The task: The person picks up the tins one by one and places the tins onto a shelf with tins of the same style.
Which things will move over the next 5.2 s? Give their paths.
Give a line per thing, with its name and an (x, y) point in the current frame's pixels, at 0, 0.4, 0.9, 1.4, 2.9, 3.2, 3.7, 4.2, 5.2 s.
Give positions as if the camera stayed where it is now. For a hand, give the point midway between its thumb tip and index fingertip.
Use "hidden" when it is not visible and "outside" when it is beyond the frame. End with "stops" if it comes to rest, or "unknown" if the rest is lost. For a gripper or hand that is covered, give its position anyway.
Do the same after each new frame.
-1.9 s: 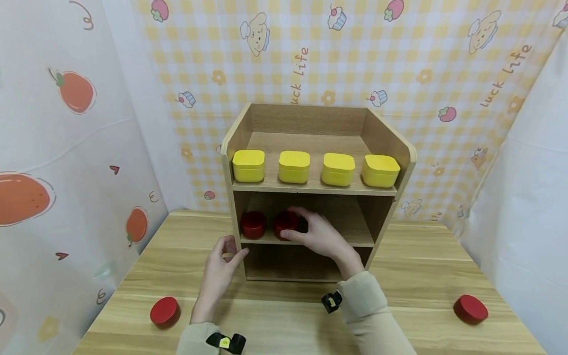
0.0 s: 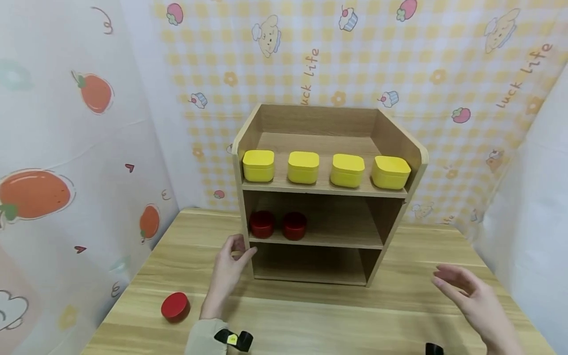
round red tin: (481, 316) (481, 316) (481, 316) (481, 315) (457, 276) (443, 269) (405, 259) (360, 244) (328, 226)
right hand: (436, 276) (477, 289) (482, 303) (484, 311) (455, 274) (440, 266) (400, 257) (354, 244) (321, 224)

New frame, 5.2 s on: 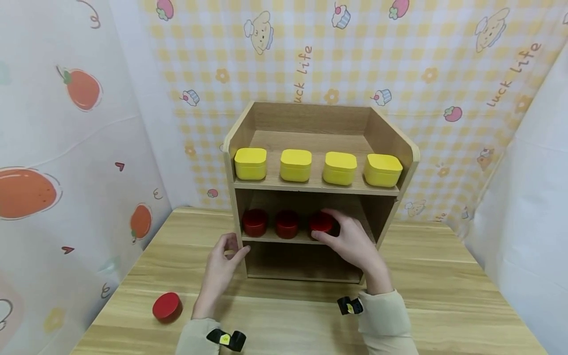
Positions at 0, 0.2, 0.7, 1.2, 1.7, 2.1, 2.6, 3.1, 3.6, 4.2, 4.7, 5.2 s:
left hand: (240, 243) (239, 244) (240, 244) (239, 243) (240, 243) (239, 243) (238, 244) (239, 243) (237, 245) (227, 260) (199, 280) (178, 295)
right hand: (314, 223) (315, 223) (316, 221) (319, 223) (353, 232) (374, 243) (378, 250) (371, 254) stops

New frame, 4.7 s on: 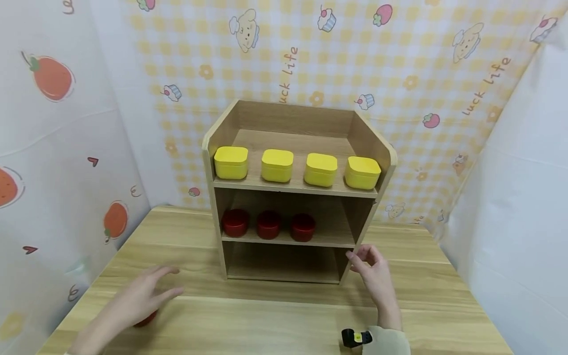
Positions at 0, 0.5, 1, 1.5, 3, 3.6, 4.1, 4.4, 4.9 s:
round red tin: (146, 316) (146, 316) (138, 311) (139, 311) (245, 259) (297, 239) (328, 223) (336, 223) (342, 227)
left hand: (177, 283) (154, 299) (146, 309) (142, 310) (253, 263) (303, 243) (332, 227) (341, 226) (346, 228)

